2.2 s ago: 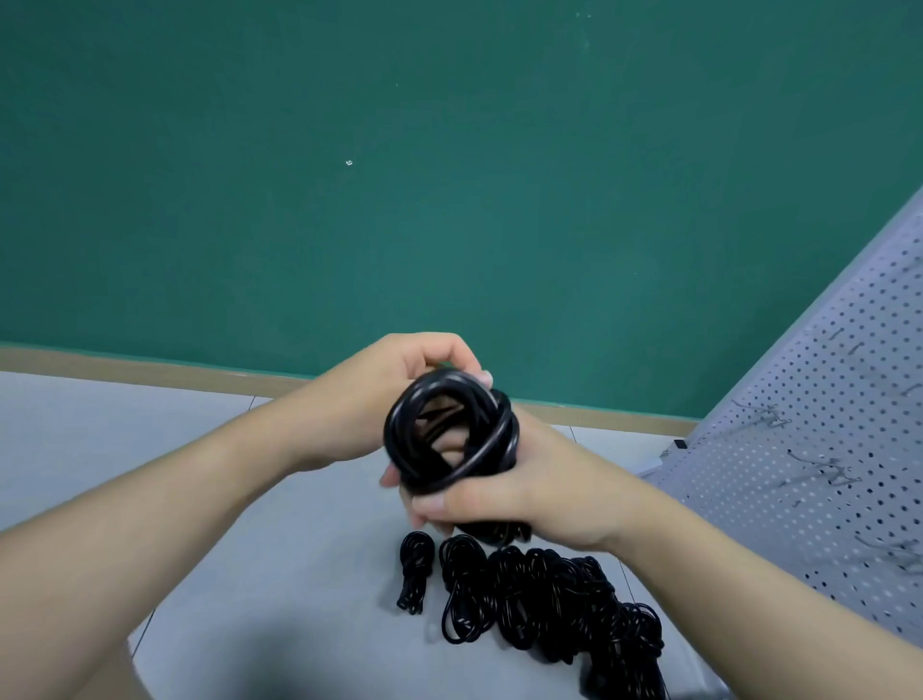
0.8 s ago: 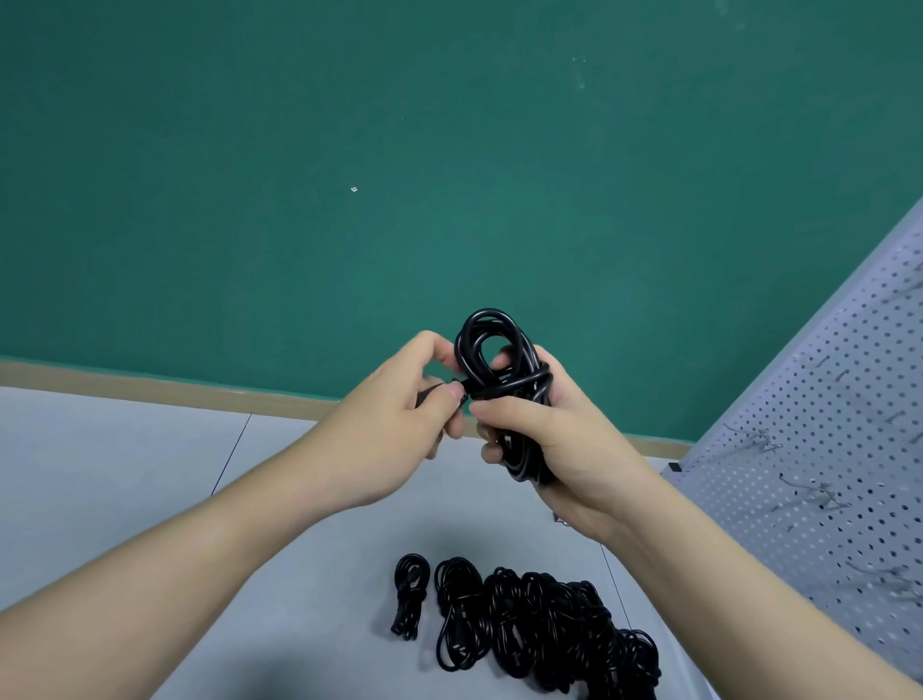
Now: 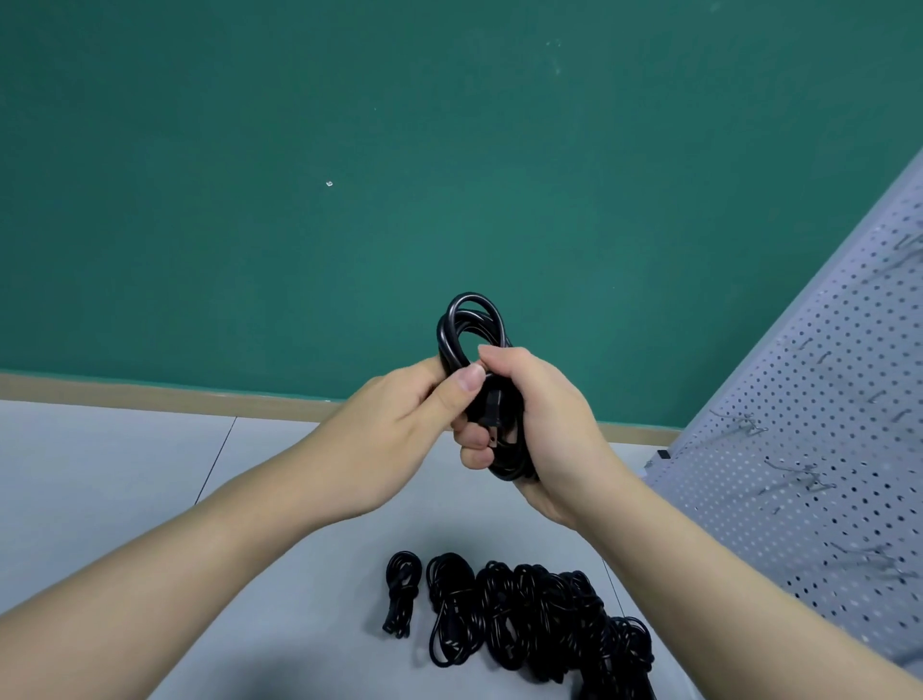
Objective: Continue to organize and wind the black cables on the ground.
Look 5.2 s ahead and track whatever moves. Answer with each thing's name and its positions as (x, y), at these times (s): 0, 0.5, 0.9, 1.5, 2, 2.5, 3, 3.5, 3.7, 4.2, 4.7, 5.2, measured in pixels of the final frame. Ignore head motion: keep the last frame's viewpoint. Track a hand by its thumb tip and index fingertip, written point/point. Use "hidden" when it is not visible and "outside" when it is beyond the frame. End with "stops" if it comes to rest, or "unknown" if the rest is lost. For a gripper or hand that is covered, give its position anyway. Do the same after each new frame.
black coiled extension cord: (487, 382) (495, 377) (480, 370) (544, 371) (520, 356) (505, 349) (506, 376) (490, 369) (500, 368) (490, 372) (481, 376) (458, 388)
left hand: (482, 359)/(491, 409) (503, 384)/(516, 397) (499, 373)/(496, 434) (502, 399)/(476, 448) (502, 397)/(493, 400) (471, 358)/(483, 381) (476, 348)/(478, 382) (499, 382)/(426, 361) (465, 338)/(467, 306) (472, 344)/(487, 335) (478, 324)/(475, 334) (445, 325)/(475, 348)
right hand: (471, 350)/(478, 386) (516, 347)/(516, 369) (481, 343)/(490, 380) (542, 328)/(547, 371) (528, 331)/(532, 376) (511, 331)/(502, 356) (468, 329)/(491, 356) (468, 349)/(475, 344) (488, 344)/(482, 332) (490, 348)/(482, 340) (476, 327)/(473, 335) (461, 351)/(441, 342)

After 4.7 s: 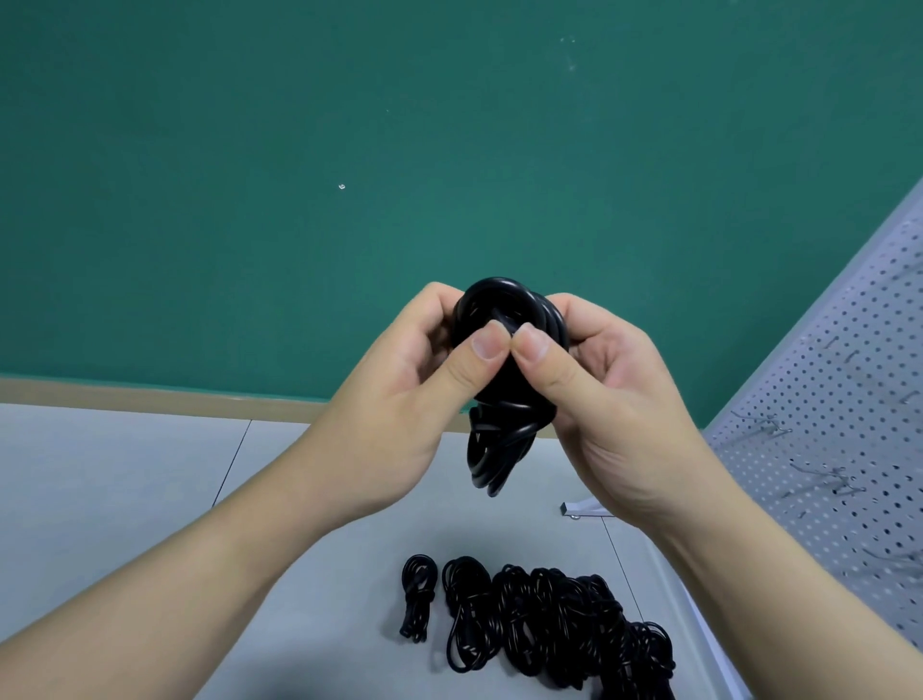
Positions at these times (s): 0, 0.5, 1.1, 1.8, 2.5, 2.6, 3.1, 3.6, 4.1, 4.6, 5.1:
black coiled extension cord: (508, 382) (482, 394) (480, 398) (485, 397) (499, 387) (497, 391) (487, 415) (491, 394) (465, 380) (508, 370) (553, 369)
left hand: (505, 329)/(498, 339) (468, 330)/(498, 353) (474, 336)/(487, 356) (478, 339)/(495, 341) (493, 340)/(497, 342) (490, 345)/(496, 350) (496, 362)/(491, 368) (486, 342)/(475, 356) (462, 333)/(461, 355) (486, 362)/(494, 377) (523, 324)/(550, 385)
right hand: (503, 333)/(498, 341) (486, 357)/(463, 348) (487, 359)/(472, 364) (488, 342)/(475, 362) (495, 319)/(491, 355) (499, 328)/(495, 357) (479, 345)/(491, 393) (495, 338)/(482, 368) (491, 395)/(481, 358) (540, 342)/(532, 328) (593, 341)/(584, 324)

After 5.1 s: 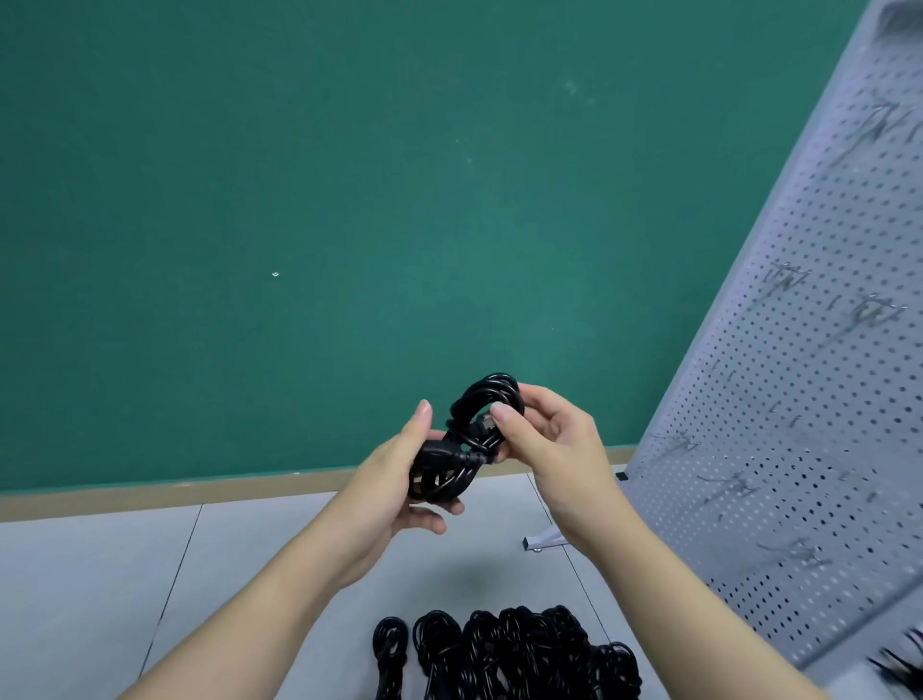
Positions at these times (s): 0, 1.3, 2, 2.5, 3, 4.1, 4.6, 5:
black coiled extension cord: (467, 439) (428, 462) (419, 468) (416, 468) (409, 477) (502, 410) (922, 252) outside
left hand: (436, 406)/(468, 450) (411, 417)/(434, 443) (404, 427)/(413, 437) (399, 444)/(414, 425) (395, 452)/(391, 452) (477, 380)/(503, 417) (922, 192)/outside outside
right hand: (496, 411)/(489, 395) (414, 460)/(416, 453) (403, 456)/(406, 462) (408, 455)/(420, 472) (403, 468)/(413, 485) (535, 378)/(522, 372) outside outside

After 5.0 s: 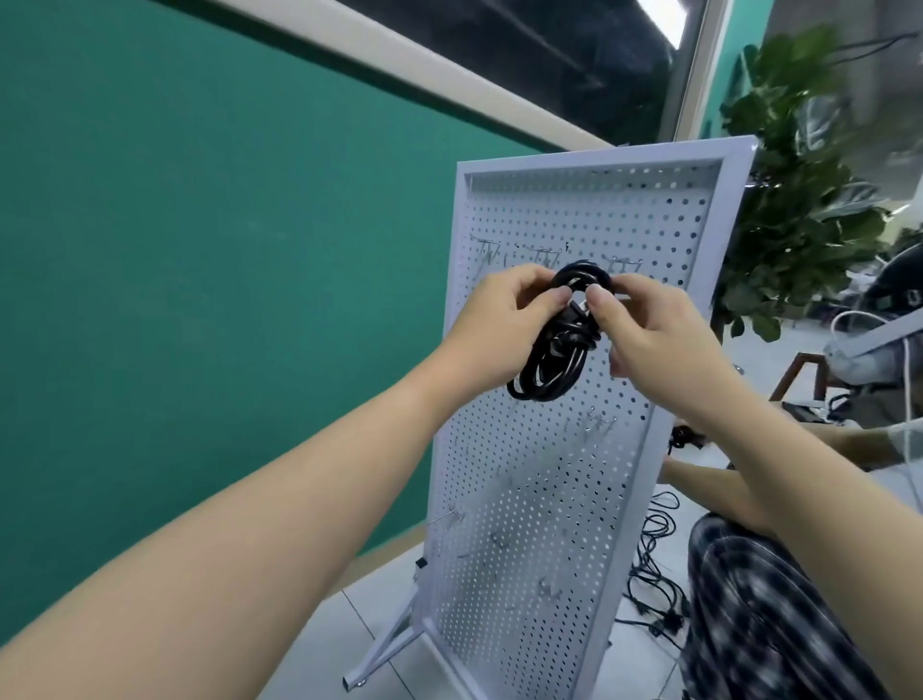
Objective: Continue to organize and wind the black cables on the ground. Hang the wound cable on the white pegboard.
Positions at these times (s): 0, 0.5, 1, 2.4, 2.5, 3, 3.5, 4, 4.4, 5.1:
black coiled extension cord: (564, 332) (587, 283) (595, 276) (595, 295) stops
small black cable bundle: outside outside outside outside outside outside outside outside (322, 657) (506, 291)
left hand: (556, 291)/(569, 298) (585, 246)/(605, 239) (589, 246)/(612, 239) (463, 413)/(471, 423) (407, 466)/(417, 476) outside outside outside outside/(295, 663) (491, 313)/(500, 267)
right hand: (595, 286)/(581, 293) (617, 243)/(608, 264) (620, 237)/(616, 251) (552, 423)/(554, 430) (490, 502)/(492, 513) outside outside outside (323, 644)/(305, 661) (511, 294)/(490, 314)

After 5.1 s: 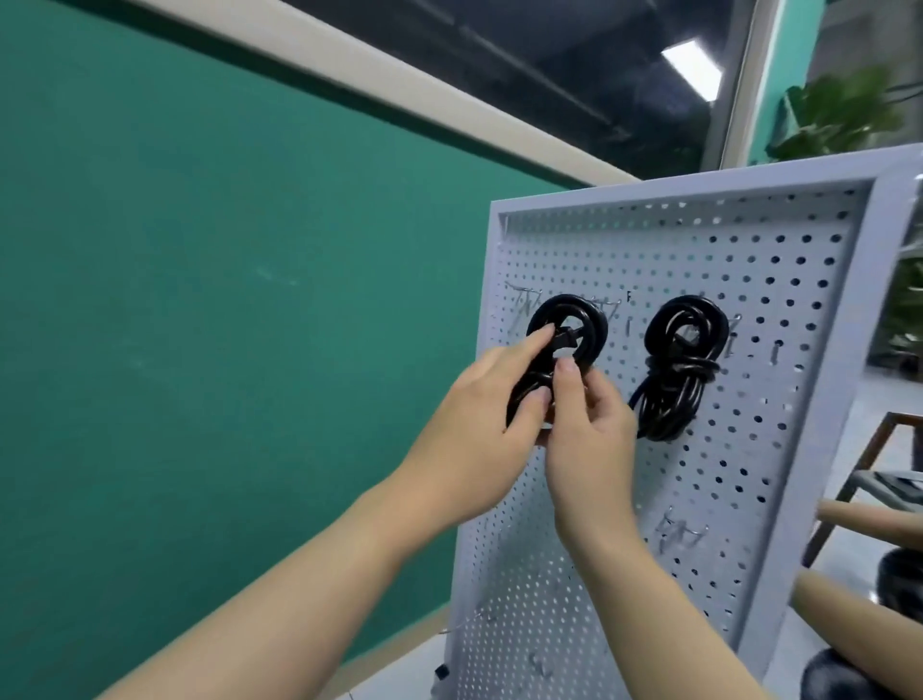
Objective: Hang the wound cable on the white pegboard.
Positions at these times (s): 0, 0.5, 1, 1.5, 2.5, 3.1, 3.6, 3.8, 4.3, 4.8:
small black cable bundle: (555, 355) (572, 331) (574, 333) (578, 340) hidden hidden hidden hidden hidden hidden
left hand: (537, 386)/(548, 325) (543, 338)/(557, 296) (553, 342)/(559, 301) (549, 373)/(557, 325) outside outside outside outside outside outside
right hand: (564, 361)/(535, 387) (573, 321)/(551, 357) (573, 325)/(556, 357) (583, 348)/(578, 347) outside outside outside outside outside outside

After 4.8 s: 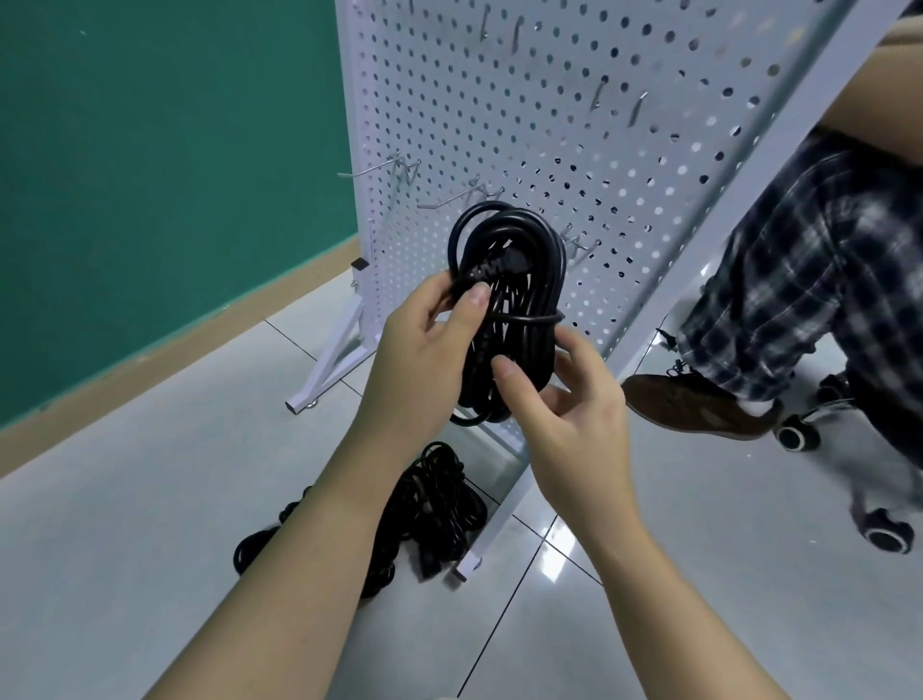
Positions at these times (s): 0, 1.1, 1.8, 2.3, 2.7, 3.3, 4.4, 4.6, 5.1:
large black power cord bundle: (506, 312) (528, 311) (520, 317) stops
thick black power cord bundle: (265, 553) (265, 553) (265, 553) (265, 553) (265, 553) (275, 593) (236, 532) (246, 473) (334, 270)
left hand: (479, 287)/(501, 291) (493, 318)/(514, 300) (459, 348)/(463, 311) (219, 563)/(236, 542) (287, 605)/(286, 601) (287, 607)/(270, 628) (252, 551)/(242, 553) (250, 486)/(240, 473) (277, 254)/(329, 266)
right hand: (500, 360)/(526, 328) (520, 356)/(526, 335) (525, 380)/(554, 340) (343, 573)/(343, 566) (329, 606)/(329, 591) (326, 616)/(332, 608) (269, 585)/(275, 541) (289, 507)/(290, 466) (330, 351)/(354, 308)

